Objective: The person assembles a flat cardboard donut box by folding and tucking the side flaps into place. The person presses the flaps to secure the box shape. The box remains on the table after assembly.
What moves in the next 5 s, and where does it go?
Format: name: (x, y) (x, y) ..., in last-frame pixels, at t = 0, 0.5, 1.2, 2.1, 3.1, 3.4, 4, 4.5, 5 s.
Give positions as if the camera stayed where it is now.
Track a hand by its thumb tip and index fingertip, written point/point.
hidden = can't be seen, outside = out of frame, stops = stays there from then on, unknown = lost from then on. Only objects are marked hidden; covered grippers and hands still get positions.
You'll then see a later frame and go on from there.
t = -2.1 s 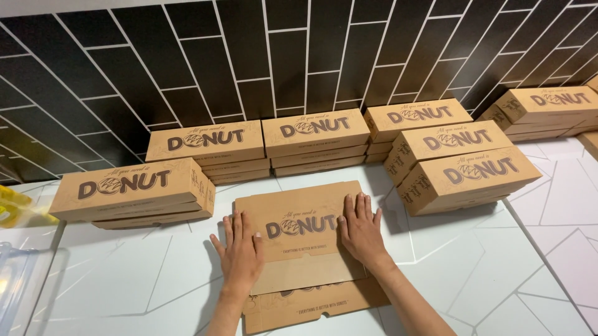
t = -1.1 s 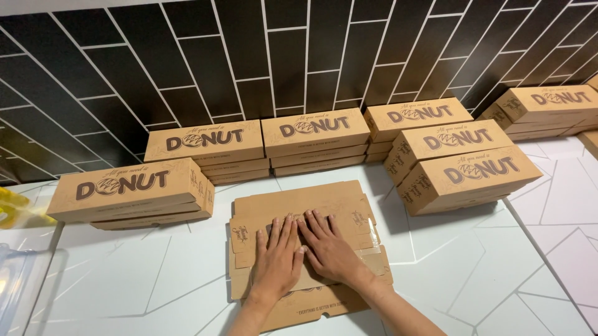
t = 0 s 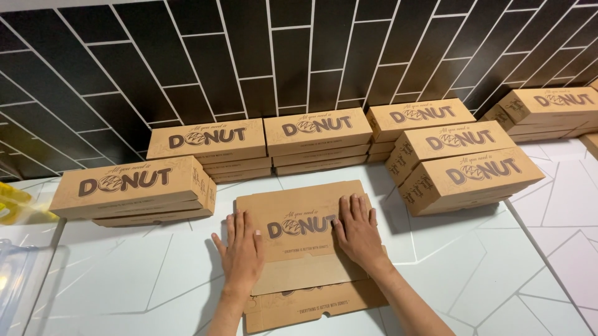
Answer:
left hand: (255, 233)/(247, 212) (289, 240)/(282, 216) (287, 241)/(281, 216) (273, 236)/(265, 214) (275, 234)/(260, 211) (288, 238)/(273, 213) (267, 234)/(251, 213) (270, 238)/(262, 215) (302, 251)/(298, 225)
right hand: (336, 220)/(344, 197) (308, 242)/(305, 214) (310, 241)/(309, 213) (321, 231)/(326, 204) (323, 229)/(328, 201) (321, 229)/(333, 200) (337, 222)/(348, 197) (325, 233)/(327, 207) (310, 249)/(305, 223)

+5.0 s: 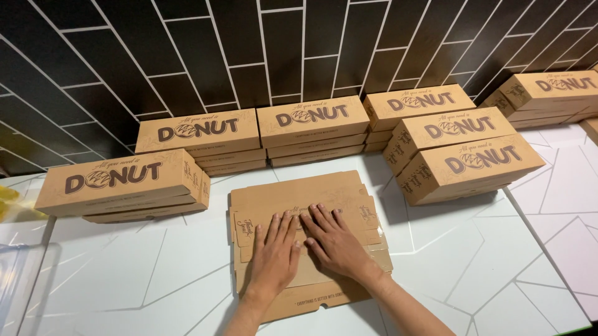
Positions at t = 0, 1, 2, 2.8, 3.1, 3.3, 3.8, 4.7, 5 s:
flat cardboard donut box blank: (306, 237) (305, 238) (304, 235) (305, 231) (305, 228) (305, 218) (302, 205) (299, 207) (306, 205)
left hand: (299, 242)/(296, 216) (262, 232)/(251, 211) (272, 231)/(260, 206) (313, 265)/(316, 235) (318, 272)/(316, 245) (319, 266)/(309, 240) (312, 241)/(307, 237) (273, 265)/(265, 238) (294, 258)/(274, 230)
right hand: (307, 240)/(302, 214) (340, 218)/(344, 194) (321, 224)/(333, 196) (318, 242)/(324, 196) (326, 209)/(328, 180) (333, 176)/(330, 162) (336, 241)/(332, 229) (349, 251)/(350, 222) (322, 266)/(327, 231)

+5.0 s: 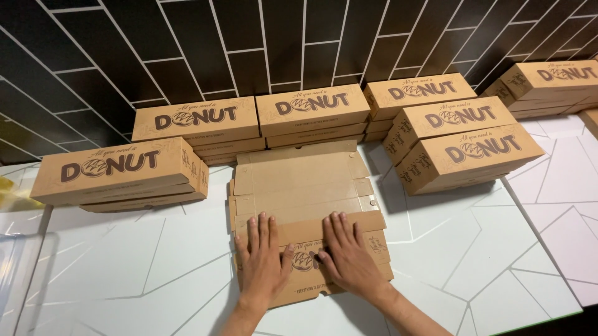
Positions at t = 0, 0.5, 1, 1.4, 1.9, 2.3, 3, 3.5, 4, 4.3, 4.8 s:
left hand: (292, 245)/(272, 217) (277, 250)/(258, 224) (294, 254)/(287, 226) (291, 252)/(280, 224) (268, 249)/(258, 224) (305, 260)/(300, 230) (305, 261)/(300, 231) (287, 252)/(277, 224) (273, 249)/(263, 224) (305, 261)/(299, 231) (273, 249)/(263, 223)
right hand: (320, 252)/(325, 218) (343, 239)/(351, 209) (319, 253)/(317, 224) (318, 253)/(323, 219) (340, 240)/(346, 210) (309, 266)/(304, 234) (307, 267)/(303, 235) (318, 254)/(325, 219) (336, 241)/(343, 212) (308, 267)/(308, 232) (329, 244)/(340, 212)

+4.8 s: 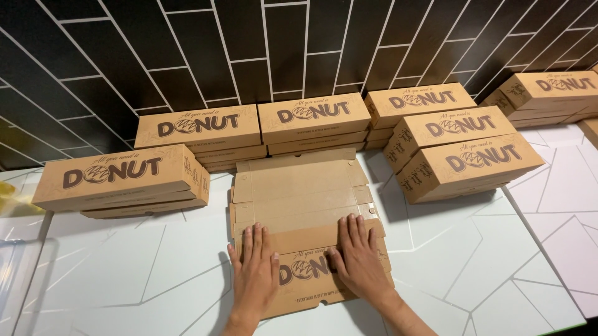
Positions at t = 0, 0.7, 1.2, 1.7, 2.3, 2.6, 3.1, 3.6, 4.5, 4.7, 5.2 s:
flat cardboard donut box blank: (305, 200) (303, 200) (303, 199) (303, 200) (304, 201) (304, 200) (305, 201) (305, 201) (302, 205) (303, 216) (300, 213)
left hand: (275, 254)/(265, 228) (269, 253)/(259, 228) (284, 258)/(278, 231) (308, 270)/(303, 240) (307, 267)/(301, 236) (282, 256)/(274, 229) (309, 271)/(307, 239) (298, 262)/(290, 233) (264, 268)/(255, 250) (241, 277)/(246, 268) (254, 237)/(236, 212)
right hand: (330, 249)/(342, 218) (339, 245)/(349, 216) (326, 255)/(327, 224) (310, 272)/(307, 240) (313, 268)/(312, 235) (330, 251)/(333, 221) (313, 272)/(309, 239) (318, 263)/(323, 229) (354, 252)/(356, 249) (357, 264)/(356, 256) (365, 219)/(367, 209)

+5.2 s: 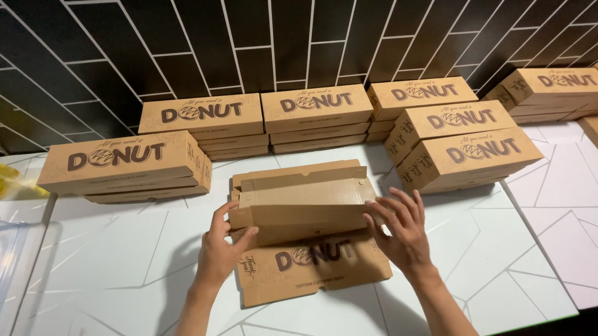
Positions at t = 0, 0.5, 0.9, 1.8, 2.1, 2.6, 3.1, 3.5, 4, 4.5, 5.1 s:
flat cardboard donut box blank: (302, 207) (307, 210) (309, 209) (309, 213) (310, 214) stops
left hand: (255, 231)/(238, 206) (264, 225)/(262, 203) (313, 242)/(309, 215) (271, 236)/(260, 211) (291, 243)/(280, 216) (269, 239)/(259, 214) (312, 261)/(308, 231) (267, 240)/(252, 216) (266, 240)/(251, 217) (311, 260)/(304, 232) (296, 250)/(287, 222)
right hand: (367, 214)/(370, 204) (333, 229)/(333, 201) (316, 243)/(313, 215) (336, 232)/(342, 201) (329, 237)/(337, 206) (344, 233)/(349, 205) (317, 255)/(311, 226) (350, 231)/(358, 205) (344, 233)/(350, 206) (312, 263)/(306, 233) (316, 251)/(318, 219)

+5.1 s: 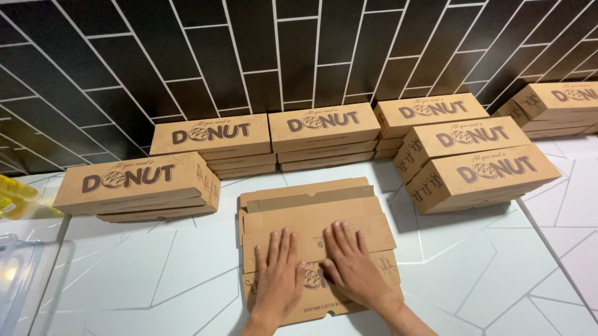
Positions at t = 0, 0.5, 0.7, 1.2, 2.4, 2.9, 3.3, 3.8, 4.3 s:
left hand: (304, 260)/(294, 232) (273, 249)/(262, 225) (302, 259)/(292, 232) (271, 250)/(261, 225) (311, 266)/(309, 238) (297, 258)/(287, 231) (280, 248)/(271, 224) (308, 265)/(309, 238) (259, 244)/(234, 229)
right hand: (324, 261)/(325, 228) (353, 241)/(360, 215) (327, 260)/(329, 228) (354, 241)/(361, 214) (323, 265)/(317, 238) (333, 254)/(336, 224) (347, 243)/(351, 216) (324, 261)/(319, 233) (366, 226)/(384, 207)

